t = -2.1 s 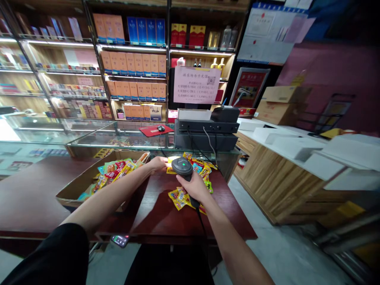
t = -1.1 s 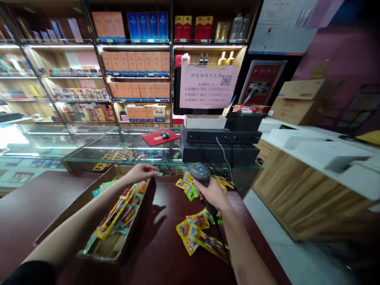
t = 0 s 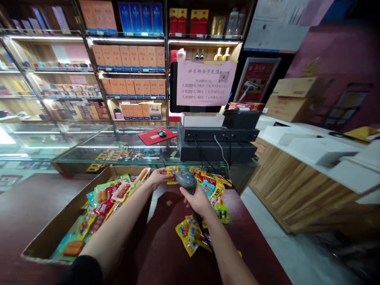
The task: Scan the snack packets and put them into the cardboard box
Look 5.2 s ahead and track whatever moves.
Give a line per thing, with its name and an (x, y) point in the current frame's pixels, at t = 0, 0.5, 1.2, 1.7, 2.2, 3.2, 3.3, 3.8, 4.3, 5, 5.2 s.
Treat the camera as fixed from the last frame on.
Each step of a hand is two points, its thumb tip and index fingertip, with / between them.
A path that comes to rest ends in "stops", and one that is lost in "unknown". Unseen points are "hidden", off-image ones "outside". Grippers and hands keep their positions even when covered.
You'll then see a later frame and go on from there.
gray handheld barcode scanner: (186, 181) (184, 181) (183, 181) (183, 181) (182, 180) (216, 184) (212, 185) (212, 185) (203, 187) (187, 191) (175, 193)
small yellow snack packet: (172, 173) (173, 173) (173, 173) (140, 163) (134, 167) (124, 174) stops
green snack packet: hidden hidden hidden hidden hidden (192, 186) (191, 188) (182, 177) (176, 175) (168, 173) (161, 175)
left hand: (175, 175)/(172, 172) (175, 174)/(174, 172) (175, 174)/(173, 172) (140, 164)/(140, 162) (133, 162)/(132, 160) (194, 190)/(192, 183) (196, 194)/(192, 185) (183, 181)/(183, 176) unknown
right hand: (181, 188)/(183, 190) (180, 189)/(181, 193) (179, 189)/(181, 191) (177, 189)/(180, 191) (176, 188)/(179, 191) (210, 190)/(211, 193) (208, 190)/(208, 193) (206, 192)/(206, 193) (198, 194)/(200, 197) (182, 199)/(186, 201) (171, 202)/(175, 204)

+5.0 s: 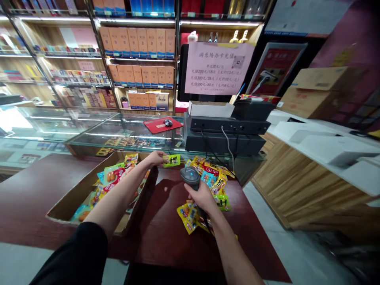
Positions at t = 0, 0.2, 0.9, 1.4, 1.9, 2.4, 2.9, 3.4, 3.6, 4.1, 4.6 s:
gray handheld barcode scanner: (191, 177) (179, 179) (177, 177) (178, 175) (168, 176) (200, 176) (218, 182) (205, 181) (200, 180) (178, 179) (179, 179)
green snack packet: (172, 161) (165, 162) (166, 164) (148, 155) (104, 198) stops
green snack packet: (193, 179) (193, 179) (193, 179) (193, 179) (193, 179) (193, 179) (191, 180) (182, 183) (176, 171) (167, 164) (168, 165)
left hand: (172, 164)/(168, 160) (164, 164)/(161, 160) (162, 165)/(158, 164) (143, 156)/(141, 156) (110, 168)/(113, 166) (179, 172)/(178, 171) (195, 178)/(192, 173) (188, 182)/(185, 176) (177, 172)/(172, 167) (166, 165)/(161, 161) (166, 165)/(162, 162)
right hand: (185, 184)/(188, 186) (175, 186)/(178, 188) (172, 185)/(175, 186) (172, 184)/(176, 184) (163, 183)/(167, 184) (195, 182)/(198, 184) (213, 187)/(214, 187) unknown

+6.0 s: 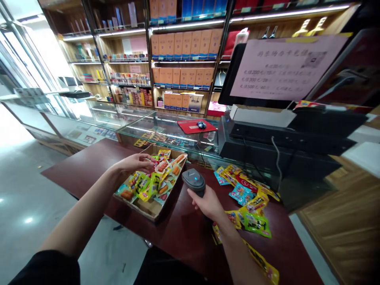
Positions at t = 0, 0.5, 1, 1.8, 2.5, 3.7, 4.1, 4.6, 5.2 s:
gray handheld barcode scanner: (194, 182) (232, 188) (306, 226) (274, 215) (242, 196) (229, 181) (207, 168) (214, 166) (285, 168)
green snack packet: (256, 223) (256, 223) (260, 223) (243, 192) (222, 171) (204, 158) (165, 159) (164, 171) (164, 171)
left hand: (153, 164)/(154, 163) (213, 176)/(211, 173) (269, 226)/(267, 216) (245, 195)/(241, 188) (222, 172)/(215, 167) (205, 158)/(199, 154) (164, 153)/(163, 152) (194, 158)/(191, 157) (266, 184)/(260, 183)
right hand: (189, 189)/(193, 191) (230, 196)/(232, 200) (294, 230)/(292, 234) (264, 220)/(264, 223) (235, 202)/(235, 197) (222, 188)/(225, 191) (202, 177)/(205, 179) (210, 175)/(211, 175) (280, 176)/(276, 172)

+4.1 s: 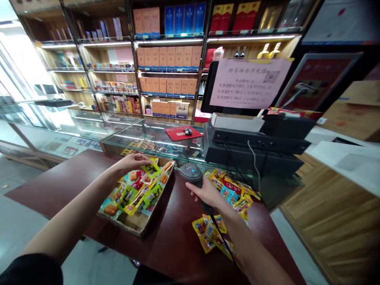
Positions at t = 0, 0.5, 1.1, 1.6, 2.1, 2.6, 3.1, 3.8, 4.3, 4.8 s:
gray handheld barcode scanner: (192, 174) (198, 172) (260, 170) (273, 178) (223, 162) (225, 161) (225, 169) (216, 173) stops
green snack packet: (151, 168) (151, 182) stops
long yellow sausage packet: hidden hidden hidden hidden (202, 179) (204, 180) (193, 171) (188, 158) stops
left hand: (150, 162)/(149, 161) (179, 165)/(177, 165) (246, 185)/(242, 185) (248, 210)/(251, 199) (200, 201)/(202, 190) (199, 179)/(198, 177) (190, 174)/(190, 168) (183, 161)/(180, 156) (183, 160)/(177, 155) (183, 160)/(177, 156)
right hand: (187, 184)/(190, 185) (195, 181)/(196, 181) (256, 177)/(253, 173) (269, 184)/(266, 180) (219, 169)/(218, 170) (219, 167)/(221, 168) (221, 176)/(221, 179) (213, 181)/(212, 176) stops

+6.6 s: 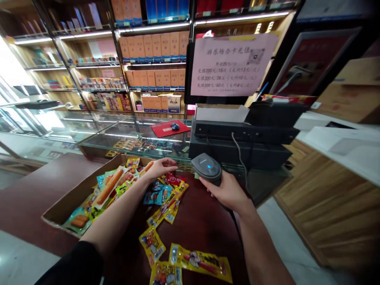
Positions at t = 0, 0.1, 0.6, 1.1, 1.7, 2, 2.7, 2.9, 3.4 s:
gray handheld barcode scanner: (207, 169) (206, 169) (201, 171) (198, 171) (185, 175) (185, 175) (183, 177) (183, 177) (167, 193)
red snack packet: (172, 180) (172, 180) (176, 179) (174, 174) (162, 159) (163, 159) (158, 156) (137, 168) (102, 205)
left hand: (177, 168)/(175, 164) (176, 170)/(173, 167) (173, 176)/(169, 171) (172, 173)/(169, 170) (158, 159)/(154, 157) (159, 159)/(155, 157) (153, 157)/(149, 155) (131, 167)/(128, 164) (86, 194)/(88, 188)
right hand: (202, 178)/(202, 173) (201, 179)/(201, 173) (197, 181)/(197, 175) (193, 181)/(196, 181) (179, 185)/(179, 184) unknown

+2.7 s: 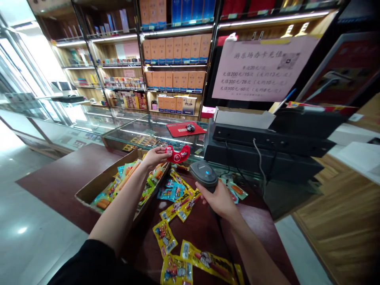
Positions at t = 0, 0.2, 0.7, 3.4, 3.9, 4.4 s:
gray handheld barcode scanner: (201, 177) (201, 177) (184, 190) (207, 173) (207, 173) (210, 174)
red snack packet: (178, 154) (158, 163) (126, 192) stops
yellow snack packet: hidden hidden hidden (188, 160) (187, 160) (156, 160)
left hand: (172, 155)/(167, 153) (152, 161)/(148, 159) (112, 180)/(113, 176) (188, 163)/(185, 158) (186, 163)/(183, 158) (154, 163)/(152, 158)

